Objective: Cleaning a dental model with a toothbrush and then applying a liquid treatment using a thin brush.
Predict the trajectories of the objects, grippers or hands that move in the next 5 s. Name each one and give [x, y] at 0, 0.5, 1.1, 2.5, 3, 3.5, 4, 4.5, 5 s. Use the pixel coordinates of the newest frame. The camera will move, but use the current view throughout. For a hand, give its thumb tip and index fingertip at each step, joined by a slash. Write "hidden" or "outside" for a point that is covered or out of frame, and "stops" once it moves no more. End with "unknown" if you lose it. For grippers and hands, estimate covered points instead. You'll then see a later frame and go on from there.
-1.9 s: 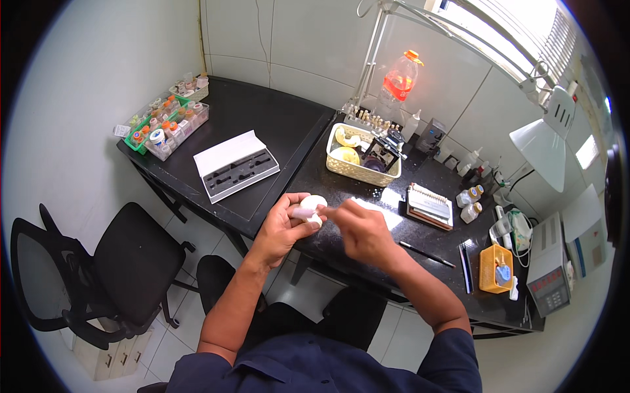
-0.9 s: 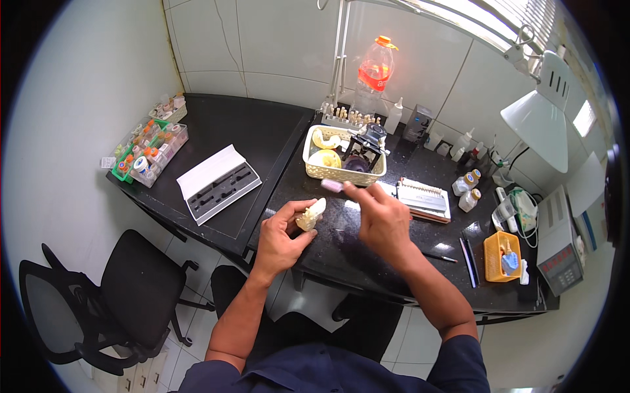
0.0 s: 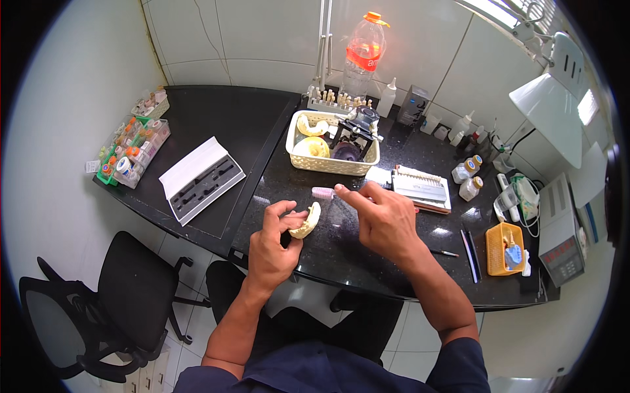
yellow plaster dental model: [308, 222] [314, 224] [304, 214] [294, 218] [293, 216] [289, 211] [289, 207] [275, 202] [279, 202]
pink and red toothbrush: [339, 195] [345, 196] [333, 193] [331, 210] [317, 228] [334, 224] [311, 224] [325, 195] [299, 214]
left hand: [300, 231]/[293, 206] [303, 231]/[299, 209] [301, 231]/[284, 201] [299, 239]/[298, 194] [298, 234]/[294, 191] [281, 210]/[287, 188] [281, 209]/[286, 190] [269, 215]/[263, 194] [270, 215]/[265, 193]
right hand: [361, 210]/[337, 187] [367, 209]/[341, 190] [353, 217]/[326, 198] [346, 224]/[329, 216] [337, 232]/[322, 226] [352, 226]/[340, 220] [331, 225]/[321, 219] [336, 205]/[333, 196] [319, 219]/[316, 212]

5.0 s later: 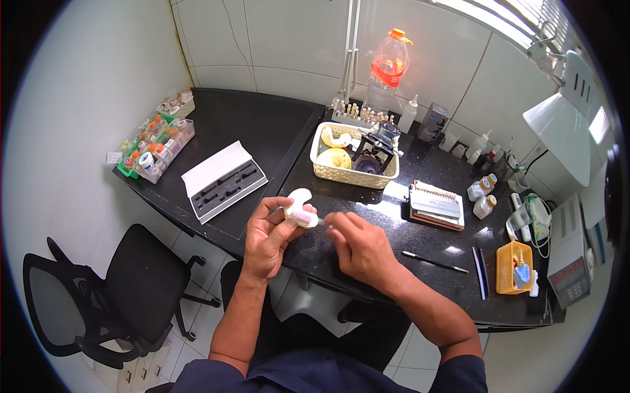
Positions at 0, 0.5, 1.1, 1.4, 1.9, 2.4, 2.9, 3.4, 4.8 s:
yellow plaster dental model: [300, 208] [305, 215] [310, 219] [310, 219] [311, 220] [309, 225] [311, 224] [314, 226] [314, 230]
pink and red toothbrush: [319, 221] [337, 205] [344, 201] [356, 196] [350, 205] [332, 220] [332, 223] stops
left hand: [290, 220]/[287, 199] [302, 227]/[296, 196] [309, 231]/[307, 204] [307, 222]/[305, 200] [325, 239]/[310, 201] [323, 241]/[312, 203] [323, 241]/[313, 205] [324, 238]/[315, 204] [325, 244]/[316, 209]
right hand: [338, 228]/[335, 220] [343, 219]/[344, 212] [350, 214]/[349, 203] [363, 208]/[361, 199] [359, 212]/[358, 206] [342, 232]/[344, 228] [354, 224]/[350, 225] [360, 224]/[351, 222] [354, 225]/[353, 226]

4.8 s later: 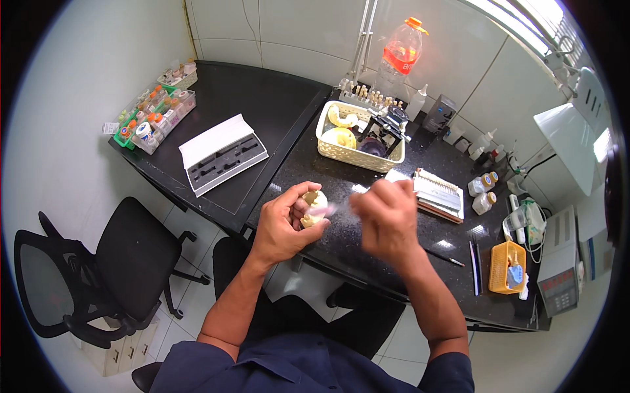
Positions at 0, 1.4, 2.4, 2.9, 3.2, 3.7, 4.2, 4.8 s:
yellow plaster dental model: [314, 208] [321, 200] [335, 213] [328, 208] [318, 209] [312, 207] [317, 217] [318, 220]
pink and red toothbrush: [337, 206] [374, 178] [366, 184] [368, 205] [348, 226] [344, 195] [332, 211] [337, 217]
left hand: [325, 224]/[318, 187] [321, 219]/[314, 200] [323, 232]/[327, 217] [315, 224]/[314, 179] [328, 236]/[325, 181] [327, 235]/[318, 179] [324, 248]/[328, 191] [323, 249]/[333, 192]
right hand: [357, 206]/[356, 206] [381, 183]/[383, 182] [364, 197]/[368, 185] [345, 215]/[346, 195] [333, 227]/[339, 207] [364, 198]/[359, 189] [357, 213]/[346, 207] [366, 217]/[352, 210]

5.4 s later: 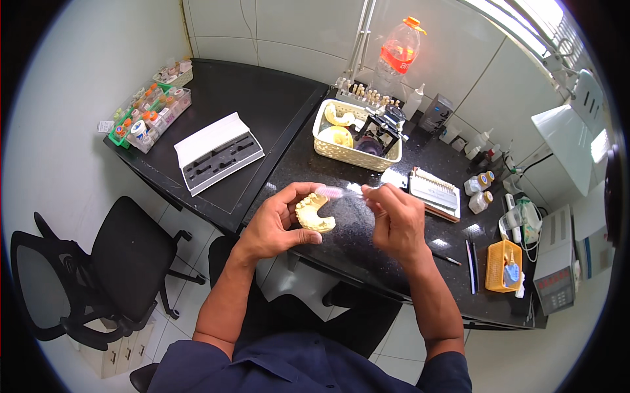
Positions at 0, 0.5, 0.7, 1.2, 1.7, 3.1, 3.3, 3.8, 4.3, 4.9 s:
pink and red toothbrush: [349, 194] [350, 185] [337, 204] [347, 203] [340, 208] [334, 213] [346, 199] [353, 192] [350, 193] [342, 200]
left hand: [323, 242]/[323, 186] [322, 242]/[322, 192] [321, 242]/[322, 192] [322, 245]/[324, 193] [323, 243]/[321, 187] [320, 220]/[300, 189] [319, 219]/[298, 189] [323, 220]/[291, 191] stops
right hand: [371, 205]/[360, 192] [373, 198]/[361, 189] [363, 206]/[351, 199] [373, 206]/[363, 200] [368, 207]/[354, 202] [363, 220]/[351, 207] [371, 208]/[361, 195] [374, 204]/[368, 194] [371, 202]/[365, 193] [367, 206]/[360, 200]

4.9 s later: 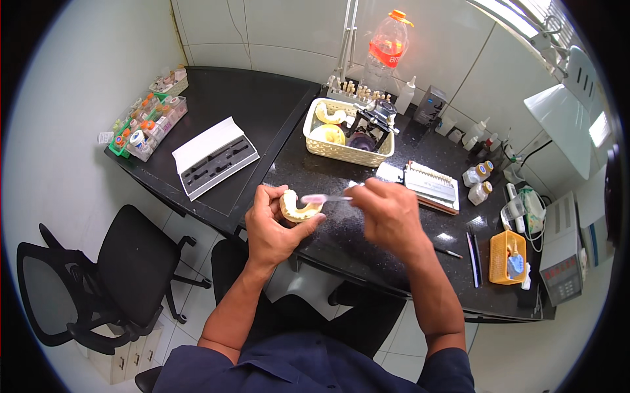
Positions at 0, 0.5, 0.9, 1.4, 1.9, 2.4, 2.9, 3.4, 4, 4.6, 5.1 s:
yellow plaster dental model: [298, 208] [306, 219] [305, 220] [300, 218] [299, 220] [299, 219] [299, 218] [300, 220] [300, 216] [294, 216] [292, 216]
pink and red toothbrush: [335, 198] [319, 215] [334, 192] [329, 208] [335, 198] [336, 193] [328, 207] [372, 163] [472, 231] [462, 256] [466, 252]
left hand: [319, 216]/[286, 191] [320, 241]/[301, 196] [319, 244]/[305, 196] [315, 244]/[303, 195] [312, 247]/[304, 195] [311, 247]/[305, 193] [311, 245]/[307, 194] [312, 243]/[306, 197] [309, 239]/[305, 195] [306, 238]/[294, 193] [302, 236]/[290, 191]
right hand: [361, 203]/[353, 198] [346, 209]/[338, 206] [352, 199]/[348, 195] [349, 209]/[341, 209] [355, 199]/[348, 196] [360, 195]/[350, 191] [350, 204]/[342, 203] [388, 173]/[383, 166] [477, 243]/[480, 232] [467, 273]/[467, 266] [479, 275]/[483, 267]

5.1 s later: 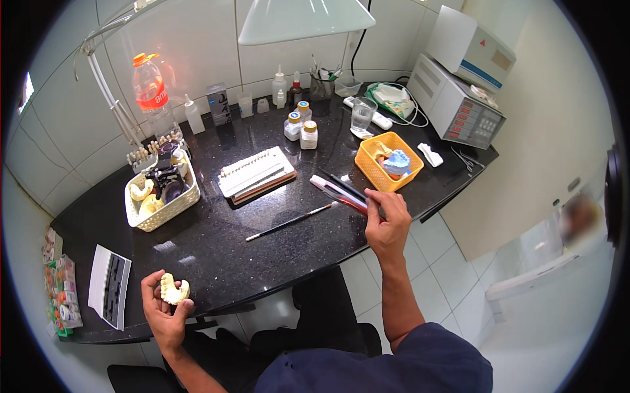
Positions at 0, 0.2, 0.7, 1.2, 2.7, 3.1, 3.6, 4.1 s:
yellow plaster dental model: [173, 291] [172, 292] [183, 288] [177, 280] [170, 264] [169, 260] [163, 262] [163, 262]
thin lavender brush: [340, 190] [340, 190] [340, 190] [341, 190] [316, 120] [314, 108] [223, 217] [234, 173]
small bottle with gold flip cap: [309, 136] [309, 136] [309, 136] [309, 136] [317, 136] [317, 132] [218, 217] [238, 215]
left hand: [193, 299]/[161, 272] [192, 300]/[160, 272] [204, 299]/[173, 270] [196, 289]/[166, 265] [184, 271]/[151, 252] [190, 263]/[153, 247] [247, 229]/[219, 201] [253, 232]/[240, 202]
right hand: [372, 199]/[369, 191] [370, 199]/[368, 192] [368, 200]/[365, 193] [366, 195]/[365, 192] [320, 132]/[319, 114] [325, 128]/[325, 114] [219, 215]/[217, 195] [226, 176]/[230, 179]

